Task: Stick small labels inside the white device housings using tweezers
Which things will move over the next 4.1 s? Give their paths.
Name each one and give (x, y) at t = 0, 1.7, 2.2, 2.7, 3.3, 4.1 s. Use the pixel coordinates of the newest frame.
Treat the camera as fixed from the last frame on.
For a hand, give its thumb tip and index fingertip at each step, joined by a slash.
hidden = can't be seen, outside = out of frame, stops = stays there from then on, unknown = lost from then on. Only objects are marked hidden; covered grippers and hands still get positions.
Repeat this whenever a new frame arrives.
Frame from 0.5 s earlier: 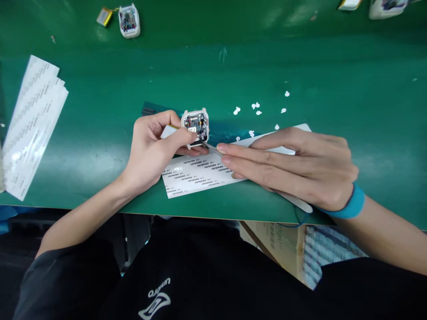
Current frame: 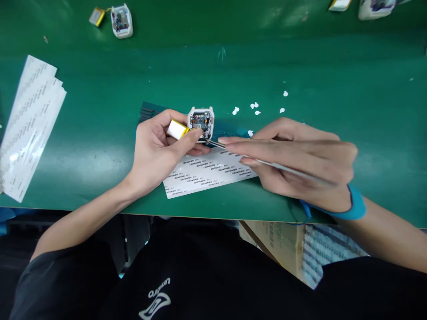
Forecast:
metal tweezers: (270, 164) (318, 134) (306, 148) (297, 128) (273, 151) (253, 185)
white device housing with battery: (201, 124) (203, 132) outside outside outside outside
white device housing with battery: (121, 21) (121, 21) (121, 21) (77, 14) (235, 142) (228, 148)
left hand: (210, 129)/(194, 130) (224, 142)/(190, 126) (151, 11)/(107, 25) (135, 27)/(87, 14) (254, 137)/(227, 128) (238, 139)/(239, 135)
right hand: (233, 154)/(221, 149) (262, 130)/(258, 113) (256, 138)/(262, 126) (267, 132)/(253, 159) (235, 150)/(245, 156) (243, 151)/(229, 151)

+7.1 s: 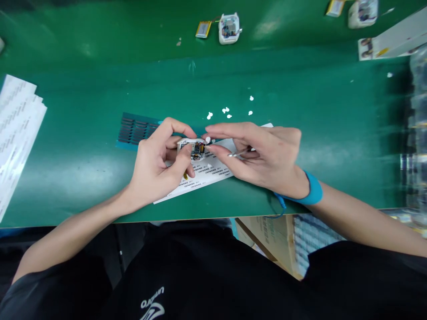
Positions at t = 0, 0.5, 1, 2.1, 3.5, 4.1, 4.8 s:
metal tweezers: (239, 154) (237, 154) (237, 134) (236, 127) (229, 154) (225, 163) (238, 141)
left hand: (202, 145)/(192, 142) (194, 148)/(195, 145) (198, 150)/(197, 146) (190, 158)/(209, 152) (195, 142)/(195, 141) (201, 144)/(195, 142) (198, 149)/(199, 147)
right hand: (208, 147)/(203, 138) (209, 146)/(200, 144) (206, 143)/(201, 134) (209, 143)/(212, 149) (218, 143)/(200, 142) (221, 138)/(206, 137) (207, 147)/(211, 149)

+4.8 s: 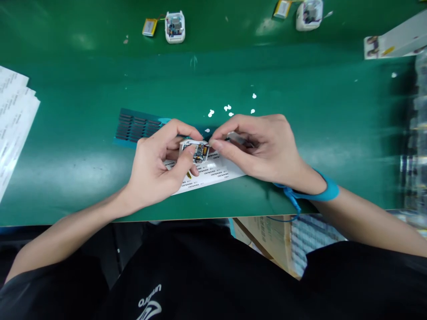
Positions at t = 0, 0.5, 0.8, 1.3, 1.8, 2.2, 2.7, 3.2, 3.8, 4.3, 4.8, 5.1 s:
metal tweezers: (240, 140) (231, 161) (228, 179) (251, 170) (252, 145) (313, 90) (260, 124) (255, 122) (248, 126) (291, 89) (269, 112) (272, 111)
white device housing with battery: (197, 151) (194, 151) (198, 154) (199, 161) (207, 160) (224, 185) (221, 176) (221, 176) (215, 179) (198, 160) (211, 160) (212, 161)
white printed label sheet: (212, 169) (212, 169) (212, 169) (212, 169) (212, 169) (216, 160) (218, 159) (206, 168) stops
small white label: hidden hidden hidden hidden hidden hidden hidden hidden hidden (233, 139) (207, 159) (209, 159)
left hand: (199, 148)/(200, 146) (197, 149)/(198, 147) (202, 154)/(200, 151) (206, 157)/(195, 164) (216, 165)/(214, 151) (215, 181)/(220, 184) (211, 174)/(219, 175) (213, 174)/(218, 174) (210, 174)/(212, 175) (209, 161)/(209, 157) (217, 174)/(222, 148) (217, 170)/(224, 146)
right hand: (208, 146)/(212, 148) (227, 143)/(206, 143) (219, 158)/(203, 147) (218, 151)/(200, 153) (210, 153)/(218, 159) (304, 65)/(255, 127) (241, 114)/(247, 156) (234, 111)/(234, 150) (225, 146)/(235, 153) (282, 70)/(266, 102) (249, 102)/(232, 136) (245, 107)/(234, 136)

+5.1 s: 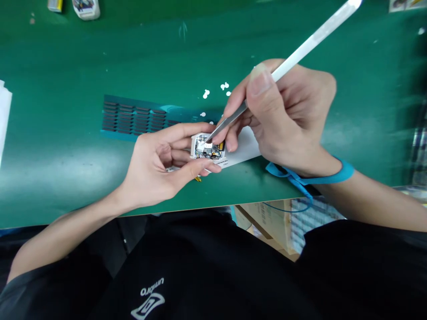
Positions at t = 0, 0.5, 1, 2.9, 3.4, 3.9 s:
metal tweezers: (277, 76) (275, 76) (313, 96) hidden hidden (226, 155)
white device housing with battery: (207, 148) (206, 144) (168, 102) (118, 80) (136, 97) (131, 91)
left hand: (214, 158)/(220, 130) (213, 161)/(219, 133) (172, 98)/(179, 96) (151, 93)/(137, 109) (163, 104)/(146, 120) (169, 101)/(155, 114)
right hand: (241, 73)/(230, 115) (242, 66)/(226, 120) (253, 90)/(210, 91) unknown

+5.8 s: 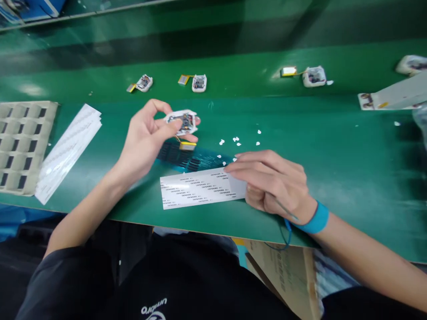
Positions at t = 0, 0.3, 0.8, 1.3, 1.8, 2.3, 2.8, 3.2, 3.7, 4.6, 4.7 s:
metal tweezers: (274, 198) (239, 191) (227, 204) (238, 177) (231, 182) (229, 180) (232, 172) (224, 191) (235, 176) (290, 132) (275, 138)
white device housing with battery: (181, 122) (207, 163) (202, 168) (202, 167) (198, 167) (200, 168) (199, 166) (199, 167) (205, 171) (223, 196) (219, 194)
white printed label sheet: (213, 187) (213, 187) (213, 187) (213, 187) (213, 187) (213, 187) (213, 187) (213, 187) (213, 187) (224, 180) (223, 180)
left hand: (191, 115)/(169, 113) (221, 168)/(204, 156) (215, 173)/(220, 166) (213, 174)/(215, 168) (215, 169)/(211, 169) (212, 173)/(213, 171) (211, 173)/(212, 166) (213, 174)/(207, 163) (219, 176)/(204, 175) (222, 201)/(229, 200) (218, 196)/(221, 198)
right hand: (246, 180)/(226, 179) (217, 172)/(215, 168) (217, 175)/(213, 178) (222, 164)/(216, 169) (230, 164)/(211, 166) (228, 163)/(210, 162) (240, 160)/(216, 150) (223, 169)/(209, 169) (215, 171)/(212, 172) (283, 113)/(256, 157) (260, 127)/(244, 165)

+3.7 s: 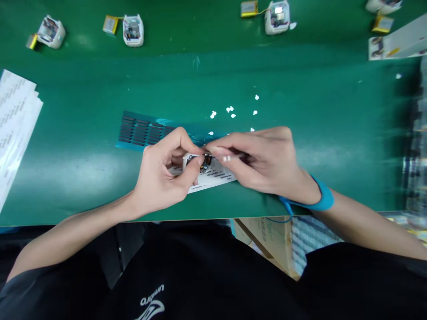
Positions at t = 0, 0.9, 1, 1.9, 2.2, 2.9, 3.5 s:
metal tweezers: (234, 157) (319, 86) (291, 100) (246, 133) (298, 91) (270, 126) (260, 127)
white device housing with battery: (199, 163) (222, 189) (216, 185) (217, 183) (196, 174) (209, 172) (209, 177)
white printed label sheet: (215, 172) (219, 163) stops
small white label: hidden hidden hidden (231, 176) (236, 148) (206, 167) (207, 170)
left hand: (214, 160)/(195, 161) (219, 189)/(227, 186) (213, 182)/(216, 183) (203, 176)/(214, 181) (206, 170)/(219, 170) (214, 185)/(222, 172) (216, 187)/(229, 181)
right hand: (208, 154)/(204, 155) (316, 51)/(261, 131) (273, 83)/(243, 143) (227, 148)/(232, 168) (275, 83)/(261, 117) (237, 130)/(231, 154) (236, 131)/(229, 157)

